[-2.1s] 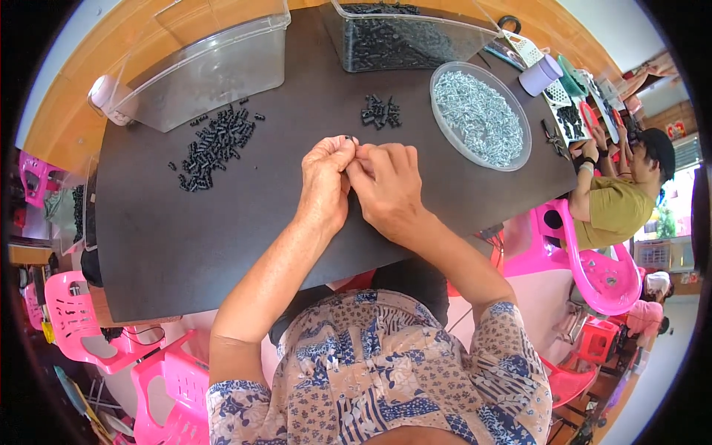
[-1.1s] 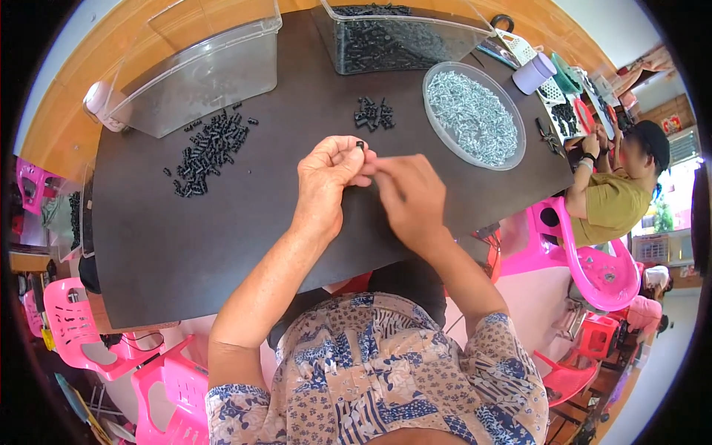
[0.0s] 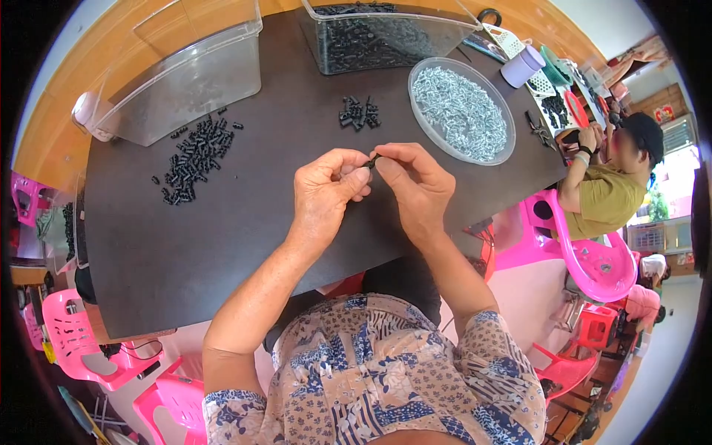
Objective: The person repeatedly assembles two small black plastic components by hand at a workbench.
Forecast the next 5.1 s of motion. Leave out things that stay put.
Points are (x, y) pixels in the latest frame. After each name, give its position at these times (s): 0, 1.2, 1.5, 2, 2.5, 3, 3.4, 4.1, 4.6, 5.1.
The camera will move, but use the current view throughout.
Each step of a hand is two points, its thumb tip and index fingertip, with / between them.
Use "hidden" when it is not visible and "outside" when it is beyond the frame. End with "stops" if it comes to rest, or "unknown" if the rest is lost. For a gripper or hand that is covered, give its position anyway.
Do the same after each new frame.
small black plastic connector: (370, 162) (376, 164) (374, 163) (368, 162) (370, 168) (365, 156) outside hidden hidden hidden
small black plastic connector: hidden hidden hidden hidden hidden hidden hidden hidden (357, 121) (336, 137)
left hand: (366, 168)/(368, 162) (371, 166)/(375, 169) (368, 166)/(371, 167) (361, 162)/(367, 160) (361, 168)/(370, 174) (356, 158)/(365, 158) (319, 133)/(326, 130) (326, 136)/(329, 131) (330, 135)/(331, 128) (333, 138)/(334, 131)
right hand: (384, 164)/(382, 151) (382, 167)/(380, 159) (381, 175)/(382, 152) (372, 175)/(372, 146) (375, 175)/(374, 154) (367, 163)/(372, 139) (425, 1)/outside (379, 97)/(370, 90) (365, 117)/(365, 109) (346, 148)/(349, 140)

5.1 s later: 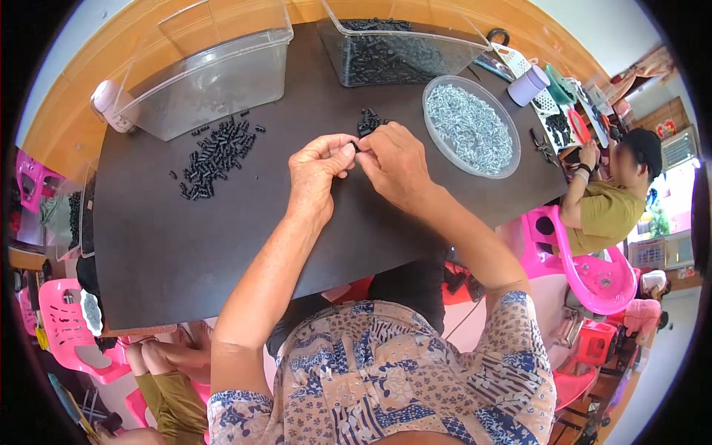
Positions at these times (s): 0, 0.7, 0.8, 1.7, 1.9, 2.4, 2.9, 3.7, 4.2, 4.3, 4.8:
small black plastic connector: (355, 146) (355, 137) (354, 140) (342, 156) (344, 152) (347, 146) (330, 151) (345, 164) stops
left hand: (352, 146)/(353, 140) (342, 135)/(346, 128) (317, 128)/(319, 117) (283, 132)/(285, 126) (325, 161)/(326, 154) (340, 151)/(342, 146) (325, 151)/(326, 148) (341, 164)/(345, 158) stops
right hand: (363, 157)/(367, 149) (364, 147)/(364, 138) (363, 150)/(364, 138) (352, 164)/(352, 154) (353, 160)/(356, 150) (356, 154)/(362, 147) (352, 165)/(351, 151) (468, 145)/(468, 145) (477, 143)/(475, 139) (475, 146)/(473, 139) (478, 138)/(479, 137)

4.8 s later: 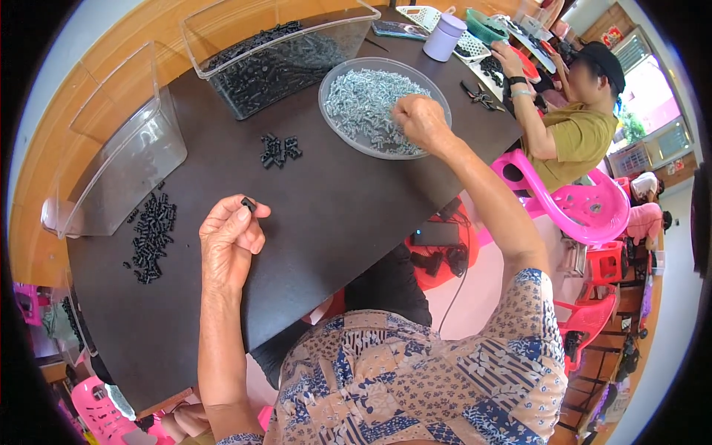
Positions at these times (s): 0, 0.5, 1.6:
small black plastic connector: (249, 204) (258, 206) (269, 210)
left hand: (244, 208)/(246, 200) (255, 210)/(255, 202) (265, 213)/(266, 206)

